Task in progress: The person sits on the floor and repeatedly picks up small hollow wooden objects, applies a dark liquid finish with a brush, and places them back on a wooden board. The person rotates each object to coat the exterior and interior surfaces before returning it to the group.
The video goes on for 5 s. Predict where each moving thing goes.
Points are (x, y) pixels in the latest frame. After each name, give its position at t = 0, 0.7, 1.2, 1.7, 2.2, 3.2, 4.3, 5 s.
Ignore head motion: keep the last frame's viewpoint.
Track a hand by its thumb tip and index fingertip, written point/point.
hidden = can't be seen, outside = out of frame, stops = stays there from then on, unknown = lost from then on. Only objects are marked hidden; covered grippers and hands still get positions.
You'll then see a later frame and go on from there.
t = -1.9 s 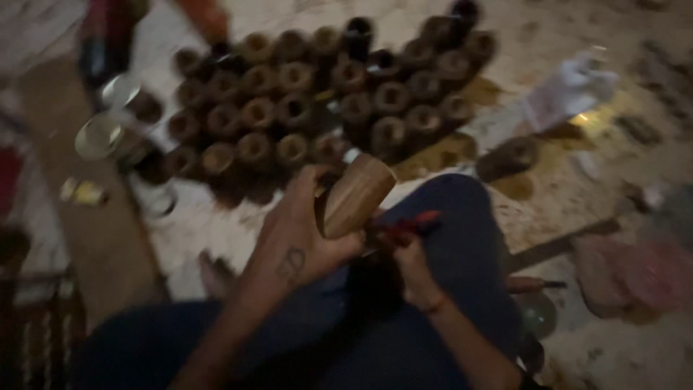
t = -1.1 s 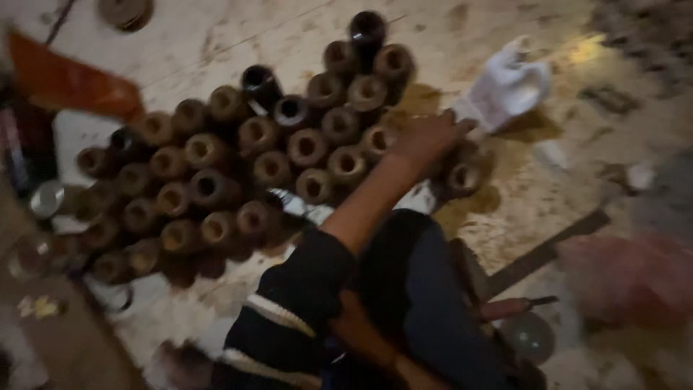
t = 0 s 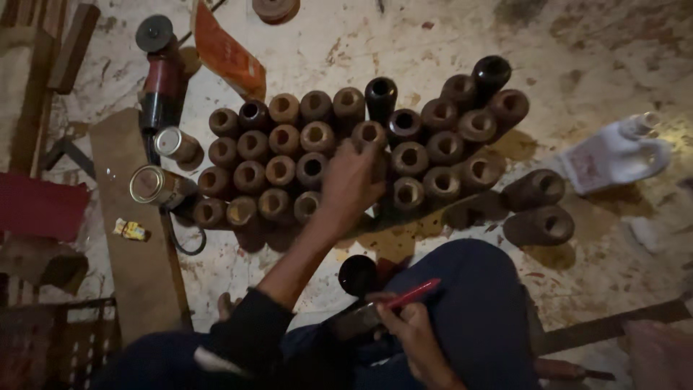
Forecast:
red-handled paintbrush: (384, 307) (456, 284) (457, 255) (434, 256) (376, 254) (414, 241) (433, 248) (414, 269)
hollow brown wooden cylinder: (371, 173) (311, 238) (342, 258) (337, 243) (631, 215) (575, 259) stops
hollow brown wooden cylinder: (406, 196) (406, 196) (406, 196) (406, 196) (406, 196) (406, 201) (295, 249) (286, 244)
left hand: (383, 177)/(375, 142) (351, 263)/(329, 225) (370, 267)/(343, 228) (368, 277)/(344, 221) (587, 248)/(618, 190) (414, 209)/(395, 167) (324, 283)/(313, 229) (337, 242)/(305, 209)
right hand: (380, 304)/(368, 297) (469, 272)/(449, 267) (458, 253)/(450, 236) (428, 242)/(421, 241) (354, 239)/(350, 237) (386, 244)/(377, 235) (420, 243)/(424, 241) (402, 272)/(402, 258)

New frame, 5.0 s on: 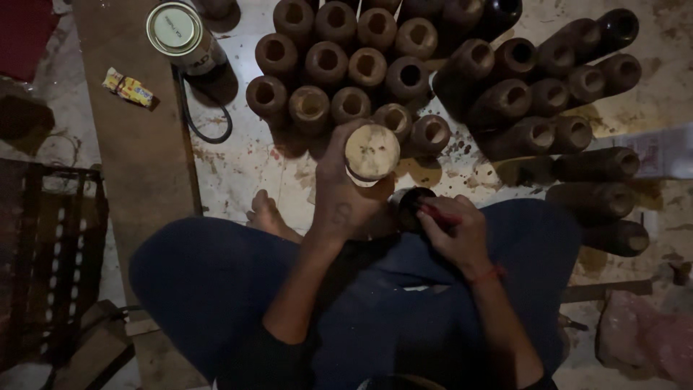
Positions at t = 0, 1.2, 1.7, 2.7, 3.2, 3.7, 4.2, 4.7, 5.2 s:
red-handled paintbrush: (435, 213) (424, 274) (417, 275) (491, 242) (519, 217) (494, 230) (457, 215) (427, 211) (396, 207)
hollow brown wooden cylinder: (370, 158) (396, 184) (397, 183) (387, 212) (386, 223) (381, 224) (358, 183) (657, 192) (622, 204)
left hand: (393, 170)/(370, 123) (398, 202)/(389, 155) (395, 200)/(389, 153) (376, 230)/(405, 190) (391, 245)/(406, 209) (377, 243)/(398, 206) (361, 221)/(363, 149) (631, 212)/(672, 181) (631, 206)/(636, 204)
right hand: (422, 214)/(425, 200) (413, 285)/(421, 258) (398, 280)/(404, 257) (501, 259)/(473, 249) (535, 222)/(511, 226) (501, 244)/(479, 240) (482, 194)/(457, 205) (419, 173)/(396, 185) (399, 182)/(384, 190)

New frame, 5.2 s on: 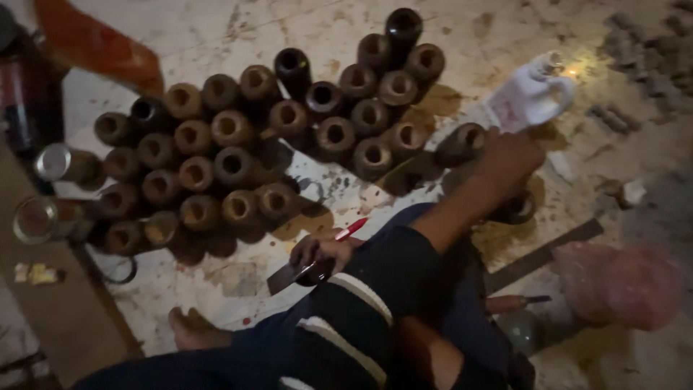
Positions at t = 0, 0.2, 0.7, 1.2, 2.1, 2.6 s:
red-handled paintbrush: (316, 258) (320, 253) (330, 248) (349, 224) (344, 315) (339, 328)
hollow brown wooden cylinder: (290, 121) (290, 121) (290, 122) (217, 246) (267, 260) (263, 259)
left hand: (538, 153)/(543, 148) (545, 163)/(572, 118) (313, 107)/(309, 74) (278, 260)/(226, 211) (300, 261)/(261, 221) (300, 259)/(255, 220)
right hand: (308, 235)/(298, 248) (309, 235)/(300, 246) (327, 228)/(313, 243) (352, 208)/(333, 211) (342, 301)/(331, 291) (335, 323)/(323, 308)

